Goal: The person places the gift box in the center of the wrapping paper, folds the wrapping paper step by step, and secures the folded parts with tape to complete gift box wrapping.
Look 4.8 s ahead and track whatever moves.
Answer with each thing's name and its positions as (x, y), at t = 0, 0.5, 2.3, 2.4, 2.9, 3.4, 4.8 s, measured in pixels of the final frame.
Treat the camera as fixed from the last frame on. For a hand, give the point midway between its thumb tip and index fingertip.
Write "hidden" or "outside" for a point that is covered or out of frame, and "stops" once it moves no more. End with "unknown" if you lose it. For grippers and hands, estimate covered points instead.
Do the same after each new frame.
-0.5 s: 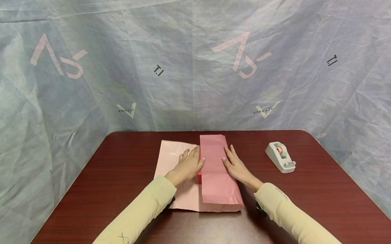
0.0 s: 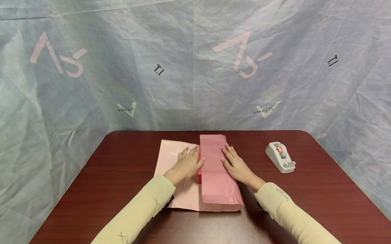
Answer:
pink wrapping paper: (203, 173) (203, 173) (205, 173) (207, 172) (213, 173) stops
left hand: (202, 152) (183, 154) (182, 170) (185, 167) (194, 159) unknown

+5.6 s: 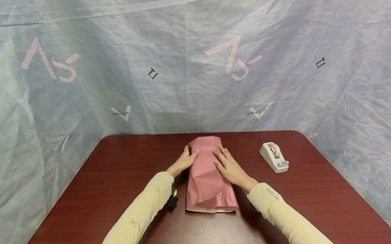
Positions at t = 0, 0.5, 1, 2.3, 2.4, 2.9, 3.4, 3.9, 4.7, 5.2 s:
left hand: (193, 147) (194, 144) (195, 153) (194, 154) (194, 153) (195, 151) (197, 151) (204, 158) unknown
right hand: (215, 157) (215, 157) (214, 157) (215, 156) (215, 156) (215, 154) (215, 154) (215, 154) (241, 150) (275, 153)

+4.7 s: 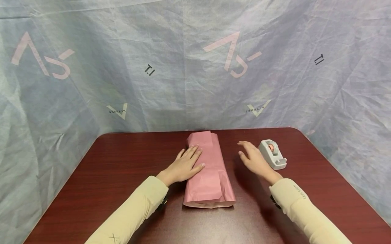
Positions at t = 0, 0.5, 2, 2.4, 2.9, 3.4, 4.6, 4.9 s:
right hand: (240, 148) (274, 151) (282, 161) stops

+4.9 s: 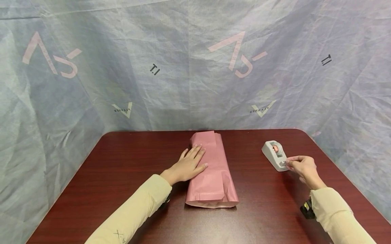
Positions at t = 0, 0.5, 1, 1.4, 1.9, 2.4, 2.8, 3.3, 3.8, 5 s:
piece of clear tape: (285, 161) (287, 162) (288, 163) (291, 162) (288, 162) (288, 163) (288, 163) (288, 163) (290, 166) (245, 157)
right hand: (287, 161) (289, 164) (291, 165) (293, 166) (289, 166) (290, 168) (289, 168) (290, 168) (293, 170) (247, 156)

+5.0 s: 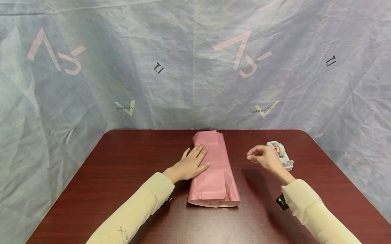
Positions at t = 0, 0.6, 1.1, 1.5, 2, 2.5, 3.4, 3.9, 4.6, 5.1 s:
piece of clear tape: (248, 157) (230, 156) (224, 155) (221, 156) (220, 156) (220, 156) hidden hidden hidden hidden
right hand: (249, 156) (231, 155) (225, 155) (223, 157) (223, 158) (224, 151) (221, 156) (221, 166) stops

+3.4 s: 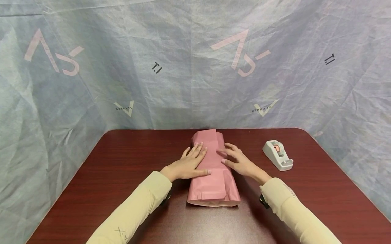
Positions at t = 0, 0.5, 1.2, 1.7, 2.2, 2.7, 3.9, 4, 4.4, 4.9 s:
left hand: (209, 159) (209, 161) (209, 165) stops
right hand: (221, 156) (220, 165) stops

